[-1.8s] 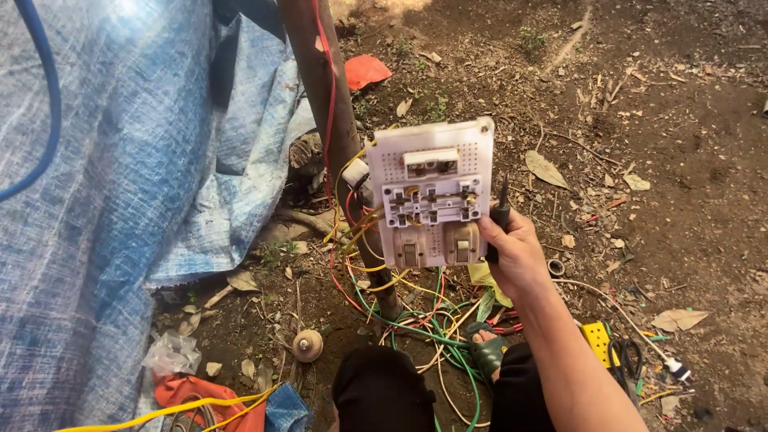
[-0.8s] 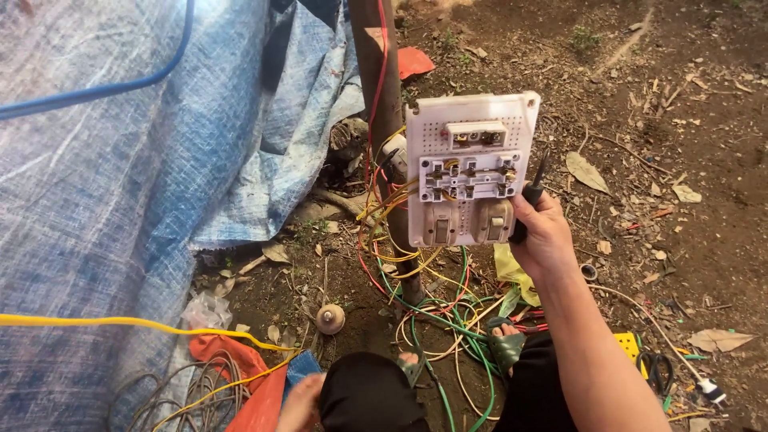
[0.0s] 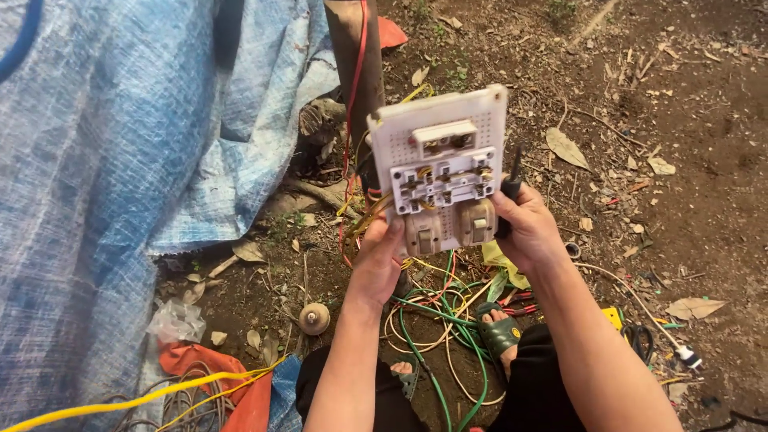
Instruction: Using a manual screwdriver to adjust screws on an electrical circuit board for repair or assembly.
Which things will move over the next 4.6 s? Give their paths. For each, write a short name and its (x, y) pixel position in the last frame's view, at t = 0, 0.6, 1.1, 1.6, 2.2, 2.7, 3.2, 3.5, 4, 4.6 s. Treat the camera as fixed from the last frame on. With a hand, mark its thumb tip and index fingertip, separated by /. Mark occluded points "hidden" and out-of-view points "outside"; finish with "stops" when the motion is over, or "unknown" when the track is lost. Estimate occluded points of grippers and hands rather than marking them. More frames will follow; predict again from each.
white electrical switchboard: (440, 172) (389, 179) (355, 170) (357, 169) (368, 172) (364, 172) (371, 175) stops
black-handled screwdriver: (511, 188) (508, 188) (473, 216) (464, 215) (454, 223) (443, 217) (439, 223) (442, 226) (441, 229) (438, 223)
left hand: (404, 212)/(422, 212) (390, 224)/(386, 188) (369, 217)/(357, 194) (375, 220)/(353, 190) (388, 225)/(366, 196) (384, 222)/(361, 193) (386, 229)/(363, 198) (385, 229)/(361, 195) (387, 229)/(365, 199) (384, 225)/(363, 202)
right hand: (496, 193)/(489, 186) (483, 193)/(483, 171) (476, 229)/(470, 203) (468, 228)/(464, 203) (458, 235)/(457, 222) (456, 231)/(445, 207) (447, 236)/(441, 217) (444, 234)/(440, 221) (441, 244)/(437, 218) (445, 236)/(441, 218)

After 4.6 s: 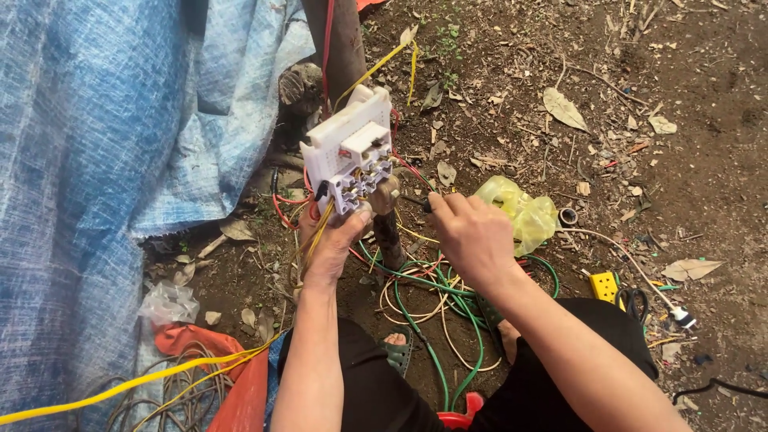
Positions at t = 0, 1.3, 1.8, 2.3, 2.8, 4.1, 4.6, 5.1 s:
white electrical switchboard: (352, 161) (360, 161) (372, 164) (337, 154) (337, 155) (336, 153) (340, 154) (344, 153)
black-handled screwdriver: (428, 205) (436, 213) (439, 221) (478, 198) (465, 210) (454, 211) (451, 211) (448, 209)
left hand: (371, 213)/(347, 188) (381, 213)/(355, 189) (379, 224)/(359, 196) (346, 203)/(348, 182) (348, 213)/(347, 187) (358, 218)/(330, 178) (366, 214)/(334, 167) (367, 213)/(340, 168)
right hand: (437, 219)/(432, 200) (435, 229)/(432, 213) (440, 234)/(435, 216) (476, 217)/(472, 178) (467, 220)/(461, 193) (464, 223)/(459, 203) (464, 220)/(456, 205) (465, 214)/(451, 204)

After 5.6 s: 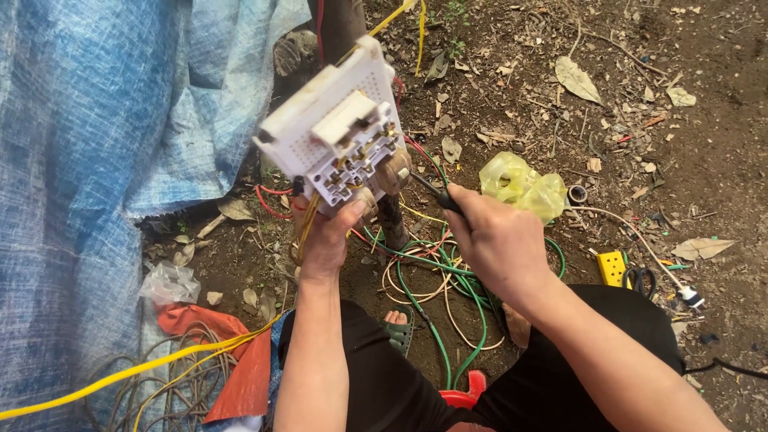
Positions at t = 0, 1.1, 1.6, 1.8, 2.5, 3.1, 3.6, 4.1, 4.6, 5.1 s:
white electrical switchboard: (341, 133) (354, 135) (353, 135) (368, 143) (331, 131) (334, 132) (347, 132) (358, 133) stops
left hand: (367, 199)/(340, 152) (370, 199)/(353, 174) (372, 200)/(352, 171) (382, 208)/(357, 171) (344, 192)/(328, 156) (360, 196)/(333, 149) (374, 200)/(355, 171) (375, 201)/(357, 172) (378, 202)/(357, 170) (384, 195)/(360, 162)

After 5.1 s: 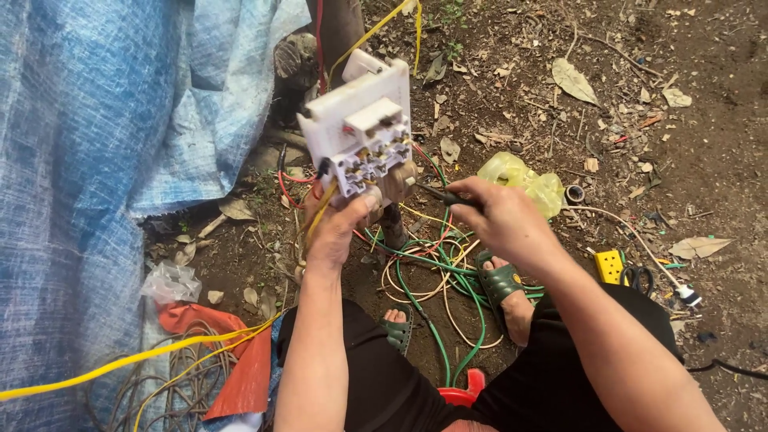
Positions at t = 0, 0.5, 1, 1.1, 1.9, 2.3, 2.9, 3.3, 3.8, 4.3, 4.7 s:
white electrical switchboard: (364, 137) (331, 134) (347, 138) (360, 141) (399, 150) (404, 151) (405, 149) (409, 153) (414, 158) (462, 138) (437, 155)
black-handled screwdriver: (452, 198) (485, 186) (486, 182) (495, 181) (475, 179) (479, 181) (480, 176) (497, 159) (504, 164) (548, 144) (538, 157)
left hand: (384, 194)/(361, 161) (340, 200)/(330, 158) (356, 194)/(347, 155) (366, 195)/(356, 157) (400, 217)/(396, 170) (409, 219)/(398, 172) (408, 220)/(398, 175) (387, 201)/(396, 186) (396, 211)/(404, 176) (401, 224)/(409, 205) (414, 227)/(408, 179)
right hand: (457, 211)/(451, 191) (493, 192)/(480, 168) (472, 199)/(473, 163) (467, 196)/(473, 167) (449, 207)/(470, 183) (456, 199)/(474, 184) (457, 205)/(472, 180) (474, 176)/(478, 156) (477, 169)/(476, 164) (525, 149)/(519, 149) (507, 162)/(504, 158)

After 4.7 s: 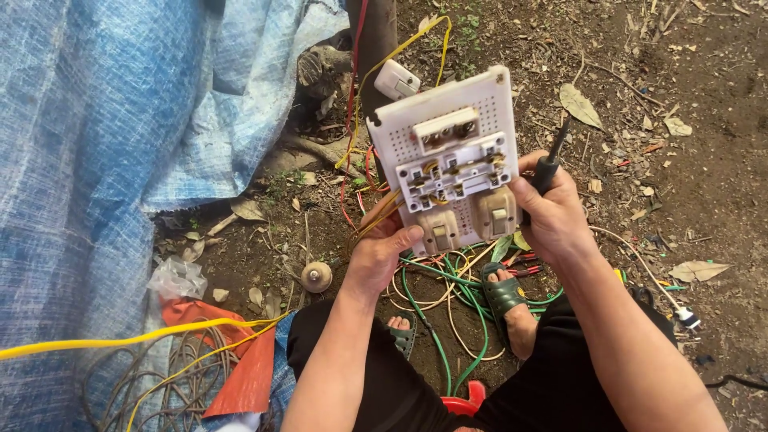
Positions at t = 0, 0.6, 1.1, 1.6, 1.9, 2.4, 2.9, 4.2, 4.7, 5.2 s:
white electrical switchboard: (449, 164) (436, 172) (416, 165) (389, 150) (387, 146) (402, 151) (402, 152) (386, 158) (395, 160) (402, 154)
black-handled screwdriver: (546, 170) (525, 176) (519, 174) (461, 210) (455, 214) (452, 219) (449, 211) (472, 209) (460, 207) (459, 205)
left hand: (425, 233)/(420, 186) (420, 220)/(413, 181) (415, 209)/(412, 187) (403, 203)/(381, 175) (405, 203)/(384, 186) (408, 211)/(387, 197) (408, 208)/(388, 201) (379, 196)/(374, 179) (397, 204)/(385, 183) (413, 204)/(396, 202)
right hand: (516, 174)/(512, 170) (498, 183)/(496, 176) (487, 182)/(490, 172) (460, 224)/(467, 213) (455, 227)/(455, 212) (457, 228)/(445, 212) (457, 219)/(452, 195) (473, 219)/(473, 203) (463, 218)/(462, 197) (461, 214)/(461, 195)

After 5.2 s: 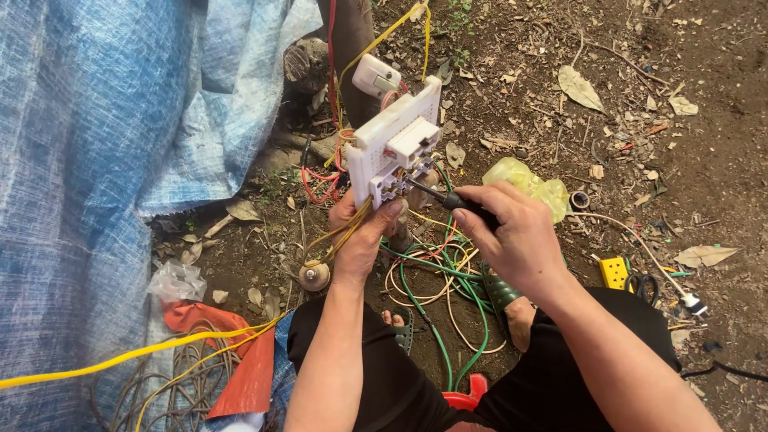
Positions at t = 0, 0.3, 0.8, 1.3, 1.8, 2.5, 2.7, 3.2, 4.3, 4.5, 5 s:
black-handled screwdriver: (455, 202) (459, 203) (460, 199) (462, 200) (461, 198) (484, 185) (488, 184) (495, 182) (463, 209) (458, 211) (470, 205)
left hand: (408, 201)/(390, 200) (410, 204)/(390, 200) (413, 199)/(394, 203) (414, 200)/(396, 199) (412, 200)/(395, 203) (391, 196)/(385, 178) (386, 202)/(381, 180) stops
right hand: (457, 211)/(457, 191) (462, 213)/(462, 198) (462, 207)/(468, 197) (462, 210)/(469, 187) (466, 197)/(465, 184) (478, 194)/(482, 171) (483, 191)/(486, 171) (489, 187)/(493, 168) (464, 218)/(460, 196) (459, 221)/(456, 198) (470, 214)/(466, 191)

